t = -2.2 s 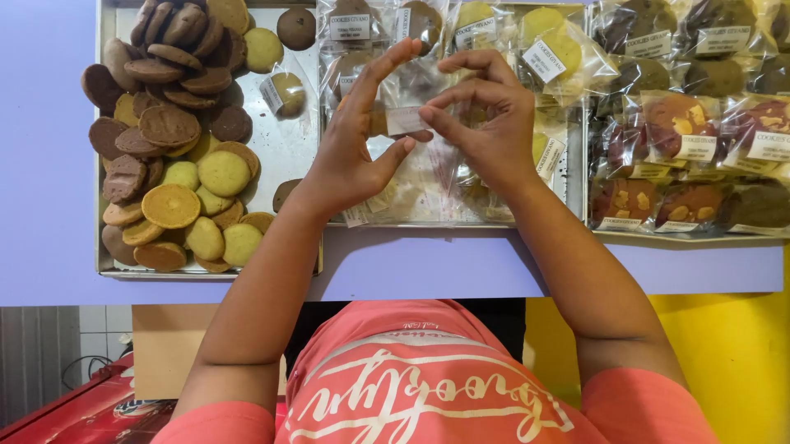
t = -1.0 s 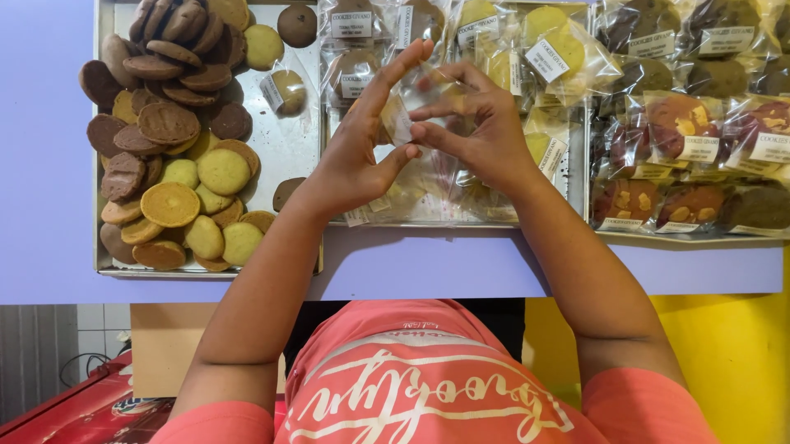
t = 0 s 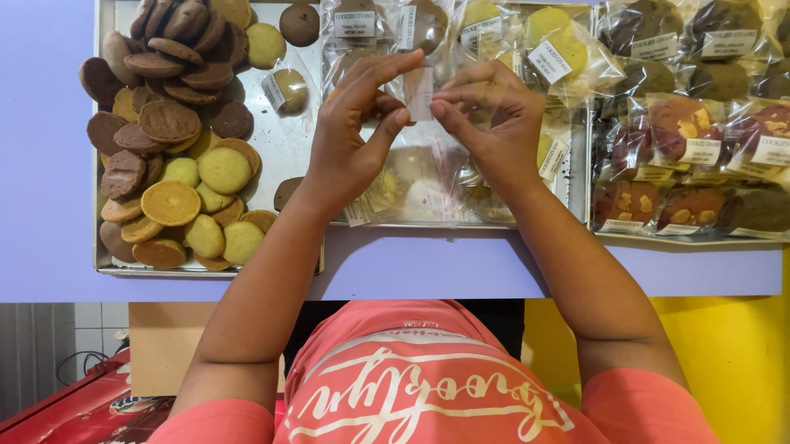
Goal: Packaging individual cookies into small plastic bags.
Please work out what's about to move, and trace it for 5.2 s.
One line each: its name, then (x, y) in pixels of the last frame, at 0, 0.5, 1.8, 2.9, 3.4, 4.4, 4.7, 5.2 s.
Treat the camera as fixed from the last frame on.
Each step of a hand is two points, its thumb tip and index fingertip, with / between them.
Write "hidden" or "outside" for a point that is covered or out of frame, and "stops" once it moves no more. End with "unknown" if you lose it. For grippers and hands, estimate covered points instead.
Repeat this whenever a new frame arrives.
pale green round cookie with brown underside: (225, 170) (225, 170) (225, 170) (225, 170) (210, 163) (423, 19) (522, 11) (518, 27)
small clear plastic bag with white label: (438, 94) (435, 85) (427, 85) (434, 93) (454, 100) (428, 83) (429, 83) (420, 82)
left hand: (410, 105)/(418, 58) (410, 115)/(395, 36) (416, 120)/(391, 35) (411, 105)/(415, 108) (437, 134)/(424, 128) (412, 108)/(397, 113) (402, 93)/(398, 99) (393, 85)/(395, 92)
right hand: (433, 102)/(439, 100) (433, 107)/(441, 98) (446, 103)/(420, 101) (479, 80)/(463, 82) (227, 176)/(210, 166) (417, 37)/outside (525, 21)/outside (516, 55)/(547, 32)

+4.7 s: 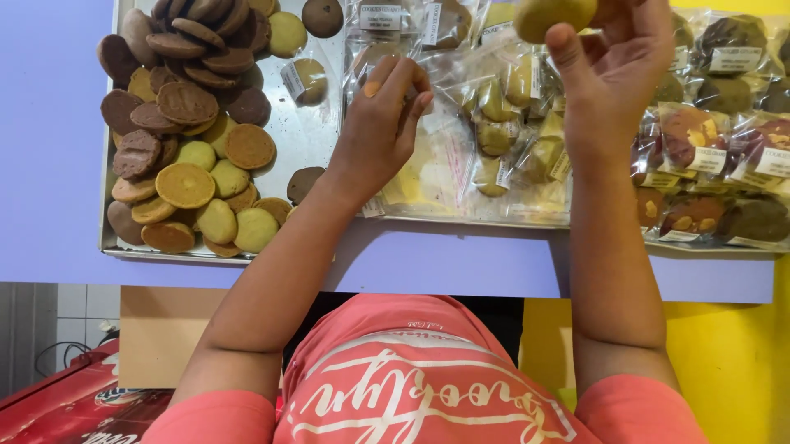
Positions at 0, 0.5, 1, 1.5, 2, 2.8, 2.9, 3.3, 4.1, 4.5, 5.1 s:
pale green round cookie with brown underside: (554, 16) (548, 31) (545, 28) (503, 59) (479, 72) (464, 94) (461, 96) (461, 99) (447, 101) (421, 86) (444, 121)
small clear plastic bag with white label: (454, 81) (447, 80) (446, 81) (463, 77) (455, 78) (458, 94) (458, 96) (459, 101) (453, 102) (447, 88) (465, 131)
left hand: (427, 90)/(423, 95) (420, 82)/(422, 88) (411, 69)/(405, 76) (431, 82)/(423, 89) (440, 101)/(435, 47) (453, 127)/(445, 57) (452, 130)/(446, 59) (421, 101)/(446, 51) (442, 103)/(423, 49) (428, 89)/(412, 80) (436, 102)/(445, 98)
right hand: (554, 26)/outside (541, 59)/(572, 39) (543, 50)/(552, 46) (513, 69)/(516, 73) (492, 79)/(530, 62) (482, 93)/(521, 48) (477, 96)/(518, 51) (478, 93)/(515, 43) (466, 100)/(505, 52) (539, 74)/(577, 37) (471, 118)/(477, 109)

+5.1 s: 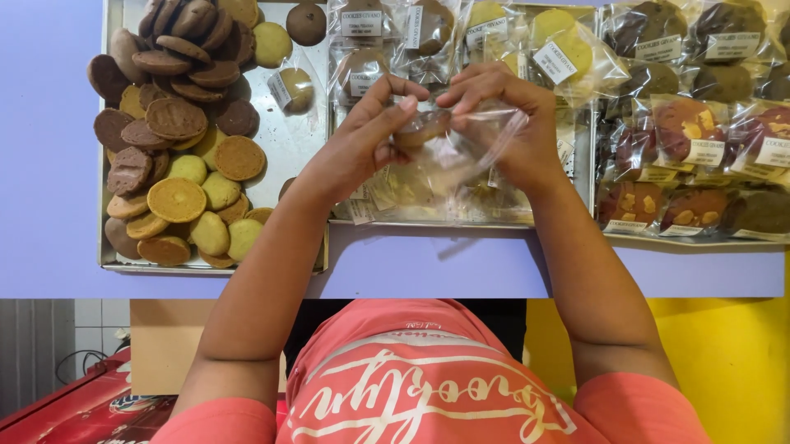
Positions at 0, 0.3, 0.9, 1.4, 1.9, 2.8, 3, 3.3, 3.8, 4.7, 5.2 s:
pale green round cookie with brown underside: (422, 127) (435, 101) (426, 101) (427, 74) (429, 75) (417, 88) (416, 94) (424, 100) (433, 98) (414, 81) (436, 99)
small clear plastic bag with white label: (447, 136) (444, 88) (437, 84) (433, 74) (437, 70) (430, 85) (429, 90) (432, 98) (441, 96) (422, 79) (445, 96)
left hand: (414, 108)/(426, 102) (421, 102)/(412, 95) (407, 92)/(407, 98) (404, 90)/(399, 94) (407, 86)/(400, 98) (406, 91)/(381, 105) (407, 95)/(383, 111) (411, 98)/(383, 116) (412, 95)/(394, 72) (403, 91)/(373, 38) (423, 112)/(438, 94)
right hand: (451, 123)/(457, 113) (460, 91)/(468, 77) (459, 83)/(460, 87) (477, 77)/(469, 86) (482, 76)/(480, 88) (480, 92)/(477, 95) (468, 89)/(481, 86) (464, 77)/(500, 60) (484, 69)/(510, 59) (503, 59)/(518, 50) (486, 76)/(478, 31)

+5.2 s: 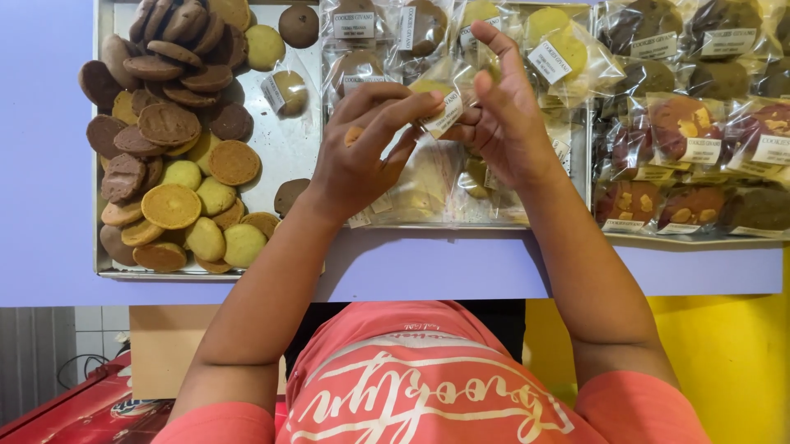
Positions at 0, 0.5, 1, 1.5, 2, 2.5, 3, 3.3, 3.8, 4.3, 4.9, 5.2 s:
pale green round cookie with brown underside: (431, 101) (430, 101) (435, 99) (430, 96) (434, 93) (435, 93) (437, 96) (422, 113) (408, 134) (413, 134) (515, 58) (516, 63)
small clear plastic bag with white label: (439, 99) (437, 89) (441, 88) (438, 85) (440, 84) (442, 85) (441, 86) (426, 105) (413, 122) (417, 125) (515, 55) (516, 60)
left hand: (418, 115)/(432, 97) (415, 107)/(389, 53) (426, 124)/(407, 70) (415, 122)/(395, 67) (418, 121)/(398, 65) (420, 122)/(406, 67) (419, 130)/(414, 103) (426, 115)/(423, 108) (403, 92)/(399, 104) (406, 95)/(401, 107) (425, 180)/(407, 143) (416, 196)/(396, 150)
right hand: (480, 78)/(473, 32) (440, 104)/(487, 23) (447, 91)/(507, 22) (429, 111)/(496, 23) (415, 135)/(480, 25) (415, 133)/(475, 30) (418, 136)/(468, 33) (415, 153)/(446, 37) (407, 174)/(417, 59) (418, 130)/(453, 38) (534, 34)/(530, 33) (543, 41)/(532, 40)

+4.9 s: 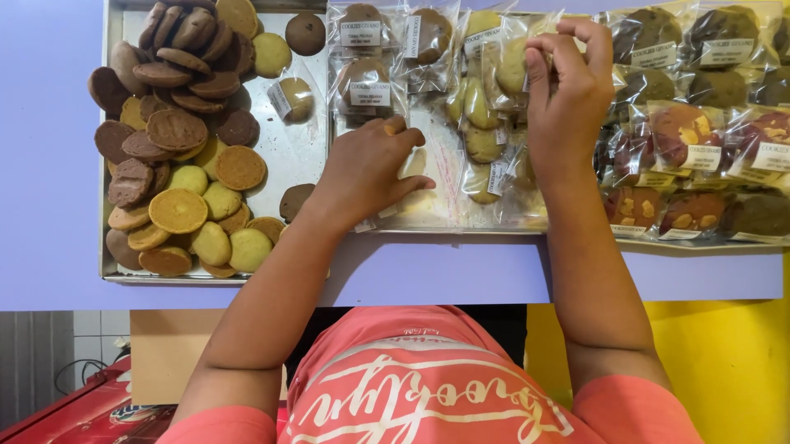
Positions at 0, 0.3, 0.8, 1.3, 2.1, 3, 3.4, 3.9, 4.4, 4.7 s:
small clear plastic bag with white label: hidden hidden hidden (398, 180) (413, 177) (423, 163) (449, 96) (435, 119) stops
left hand: (428, 185)/(411, 149) (419, 202)/(400, 156) (413, 187)/(401, 169) (386, 167)/(406, 154) (420, 147)/(411, 160) (395, 162)/(401, 164) (404, 138)/(413, 118) (416, 121)/(432, 115) (417, 124)/(433, 91) (427, 128)/(436, 84)
right hand: (537, 43)/(533, 43) (545, 50)/(535, 49) (535, 48)/(539, 34) (487, 79)/(494, 64) (432, 139)/(433, 147) (433, 130)/(441, 132) (500, 73)/(502, 77) (490, 82)/(505, 62) (457, 106)/(475, 95) (456, 113)/(452, 102)

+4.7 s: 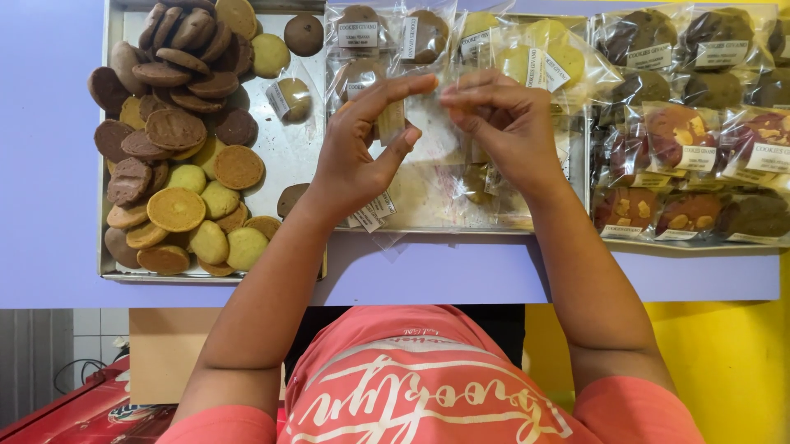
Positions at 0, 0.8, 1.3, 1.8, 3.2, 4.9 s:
small clear plastic bag with white label: (426, 117) (434, 121) (444, 111) (437, 114) (437, 125) (416, 97)
golden brown round cookie: (238, 168) (238, 168) (238, 168) (238, 168) (238, 168) (408, 22)
left hand: (421, 127)/(430, 84) (437, 149)/(432, 77) (388, 125)/(396, 97) (417, 123)/(412, 124) (424, 129)/(418, 137) (395, 97)/(400, 85)
right hand: (451, 113)/(447, 102) (464, 126)/(429, 118) (464, 94)/(456, 99) (466, 96)/(456, 102) (232, 155)/(217, 141) (406, 22)/outside

